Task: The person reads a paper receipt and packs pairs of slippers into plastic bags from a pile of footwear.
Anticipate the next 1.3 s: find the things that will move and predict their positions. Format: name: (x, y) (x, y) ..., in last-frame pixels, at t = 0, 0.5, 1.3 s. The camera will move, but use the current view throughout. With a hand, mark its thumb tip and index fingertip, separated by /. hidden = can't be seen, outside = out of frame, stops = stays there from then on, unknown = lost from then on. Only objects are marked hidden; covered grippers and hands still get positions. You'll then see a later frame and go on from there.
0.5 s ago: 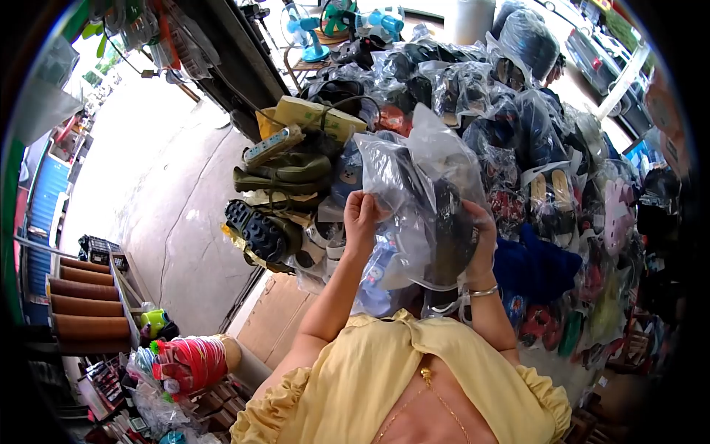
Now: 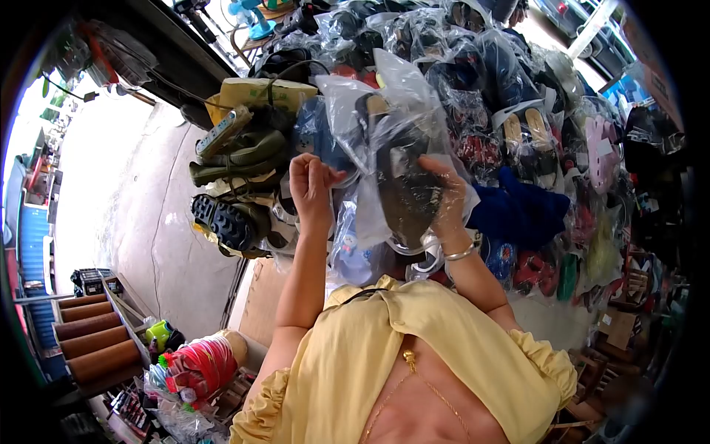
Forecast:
clear plastic bag with dark slippers: (402, 164) (398, 170) (403, 145)
left hand: (310, 161)/(314, 161) (304, 149)/(303, 145) (389, 239)/(390, 229)
right hand: (422, 176)/(418, 161) (418, 194)/(425, 172) (426, 170)/(411, 144)

